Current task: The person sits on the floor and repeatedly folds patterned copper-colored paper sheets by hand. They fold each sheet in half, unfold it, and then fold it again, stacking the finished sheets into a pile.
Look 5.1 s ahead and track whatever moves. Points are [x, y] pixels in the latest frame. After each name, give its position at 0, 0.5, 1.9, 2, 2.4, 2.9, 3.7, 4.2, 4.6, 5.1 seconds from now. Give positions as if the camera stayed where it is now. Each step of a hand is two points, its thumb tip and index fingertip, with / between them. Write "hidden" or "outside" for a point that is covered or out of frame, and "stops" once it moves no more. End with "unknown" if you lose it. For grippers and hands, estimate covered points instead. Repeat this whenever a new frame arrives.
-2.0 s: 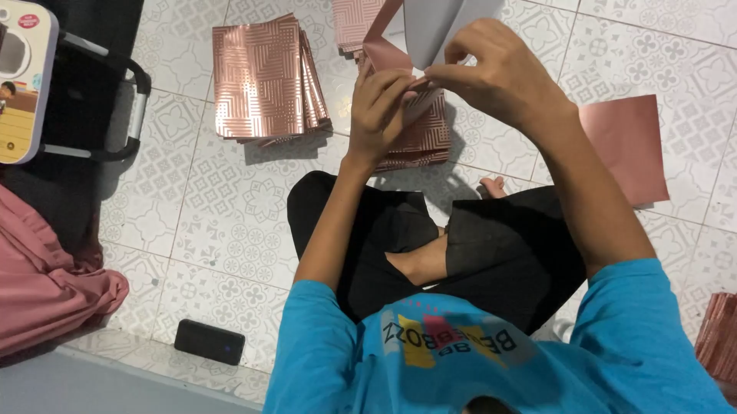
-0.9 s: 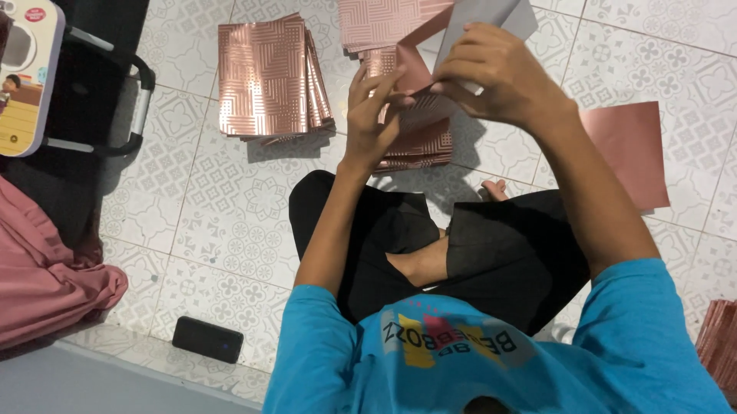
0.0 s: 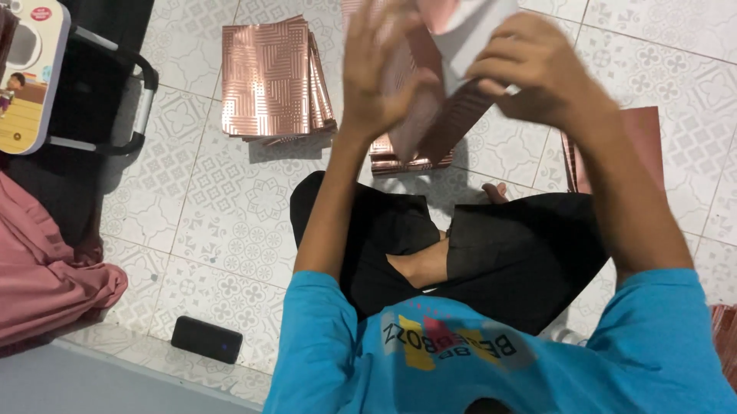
patterned copper paper bag: [435, 69] [426, 70] [420, 83] [423, 84] [421, 78] [418, 75] [420, 74] [418, 71] [433, 70] [414, 77]
left hand: [434, 71]/[410, 17] [411, 114]/[406, 88] [399, 119]/[410, 108] [423, 136]/[416, 105] [411, 112]/[407, 101] [413, 119]/[406, 101] [410, 117]/[410, 112] [409, 115]/[398, 119] [438, 142]/[400, 106] [398, 105]/[377, 66]
right hand: [472, 77]/[471, 77] [422, 123]/[405, 105] [434, 129]/[443, 116] [440, 135]/[442, 114] [437, 126]/[446, 114] [434, 115]/[440, 104] [420, 118]/[420, 116] [438, 111]/[434, 106] [465, 101]/[454, 99] [469, 95]/[453, 96]

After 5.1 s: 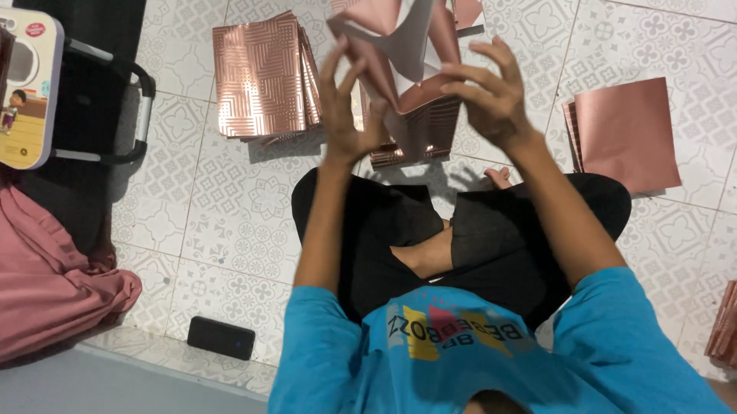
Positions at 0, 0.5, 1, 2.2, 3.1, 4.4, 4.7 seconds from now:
patterned copper paper bag: [403, 67] [391, 49] [392, 46] [377, 47] [371, 80] [365, 105] [364, 106]
left hand: [387, 96]/[362, 58] [384, 87]/[376, 71] [390, 84]/[384, 71] [383, 76]/[380, 79] [398, 64]/[388, 22] [375, 62]/[370, 50] [373, 57]/[369, 54]
right hand: [460, 81]/[445, 83] [447, 66]/[435, 53] [395, 79]/[394, 70] [413, 77]/[413, 75] [398, 118]/[405, 114] [381, 62]/[382, 54] [381, 63]/[381, 57]

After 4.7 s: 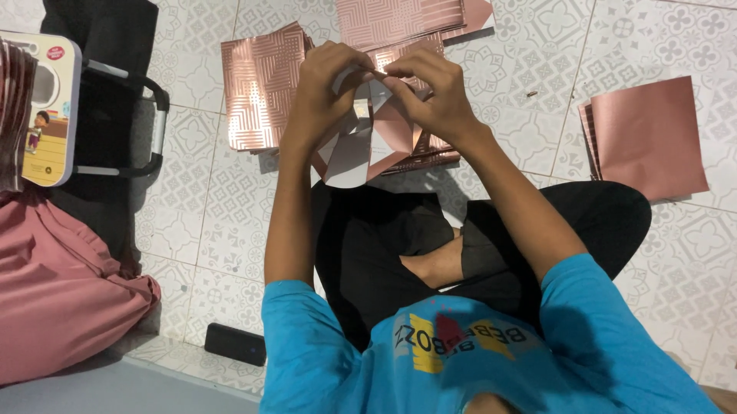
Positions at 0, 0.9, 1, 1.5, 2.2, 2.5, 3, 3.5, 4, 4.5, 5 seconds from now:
patterned copper paper bag: [368, 123] [372, 122] [372, 123] [371, 125] [379, 118] [392, 84] [391, 57] [399, 90] [414, 143] [404, 147] [423, 139]
left hand: [376, 74]/[372, 71] [378, 65]/[373, 70] [377, 64]/[371, 73] [357, 76]/[366, 75] [362, 55]/[372, 61] [389, 42]/[384, 8] [438, 137]/[382, 123] [420, 127]/[391, 95] [449, 173]/[442, 119] [445, 163]/[439, 111] [454, 165]/[447, 111]
right hand: [384, 79]/[385, 74] [395, 71]/[394, 71] [388, 72]/[388, 71] [386, 65]/[383, 66] [415, 73]/[411, 75] [439, 59]/[435, 68] [491, 31]/[483, 50] [459, 88]/[465, 90] [467, 116]/[470, 116] [473, 136]/[473, 128] [474, 134]/[472, 141]

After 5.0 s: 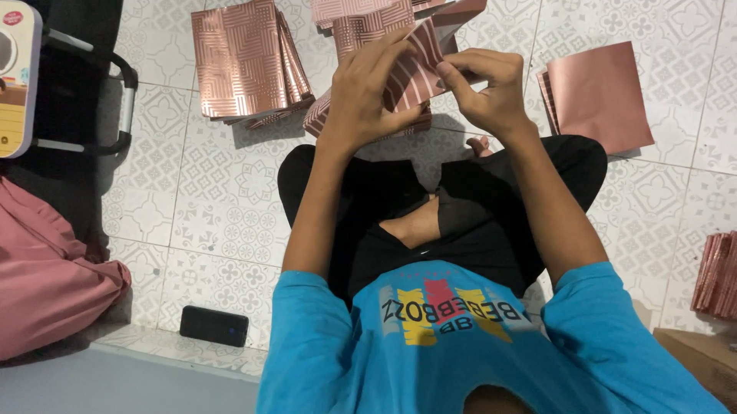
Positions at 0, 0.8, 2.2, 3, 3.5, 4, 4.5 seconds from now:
patterned copper paper bag: [391, 75] [384, 88] [401, 109] [393, 108] [391, 130] [386, 148] [385, 126]
left hand: [423, 105]/[413, 46] [428, 107]/[424, 41] [423, 91]/[424, 57] [403, 82]/[406, 78] [420, 76]/[409, 86] [410, 76]/[403, 98] [416, 92]/[404, 90]
right hand: [438, 63]/[437, 72] [442, 69]/[441, 66] [425, 83]/[430, 60] [426, 74]/[420, 71] [424, 67]/[425, 72] [434, 81]/[417, 74] [413, 81]/[419, 83]

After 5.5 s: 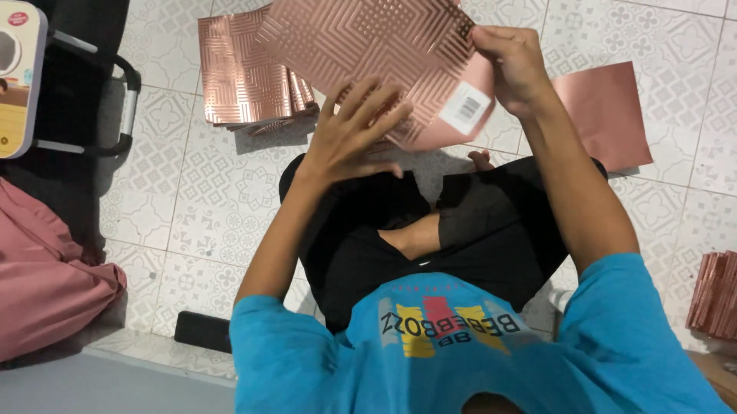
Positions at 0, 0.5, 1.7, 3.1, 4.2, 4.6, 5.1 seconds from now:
patterned copper paper bag: [380, 60] [363, 74] [355, 97] [369, 92] [377, 112] [373, 117] [377, 119]
left hand: [406, 177]/[407, 104] [364, 114]/[378, 129] [388, 132]/[374, 73] [401, 111]/[382, 54] [389, 94]/[403, 72] [400, 91]/[401, 82] [401, 87]/[406, 76]
right hand: [469, 35]/[463, 39] [458, 64]/[452, 67] [416, 89]/[431, 26] [410, 77]/[407, 75] [406, 95]/[412, 74] [410, 87]/[411, 74] [422, 78]/[416, 71]

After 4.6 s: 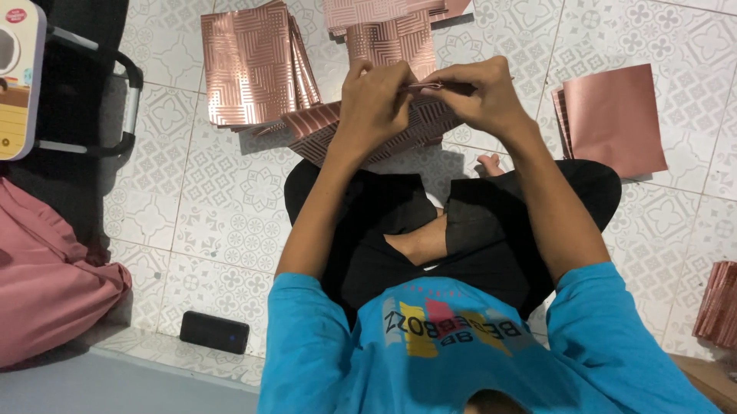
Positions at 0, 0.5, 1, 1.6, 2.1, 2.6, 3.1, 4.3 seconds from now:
patterned copper paper bag: [380, 124] [384, 127] [372, 89] [392, 63] [390, 75] stops
left hand: [408, 96]/[409, 87] [410, 93]/[415, 82] [422, 71]/[438, 29] [364, 94]/[349, 84] [380, 119]/[382, 108] [377, 136]/[371, 111] [375, 107]/[374, 111] [380, 108]/[377, 101]
right hand: [420, 95]/[421, 82] [432, 85]/[426, 77] [444, 70]/[427, 66] [433, 83]/[446, 58] [410, 106]/[407, 96] [428, 136]/[410, 105] [419, 94]/[419, 97] [395, 106]/[412, 69]

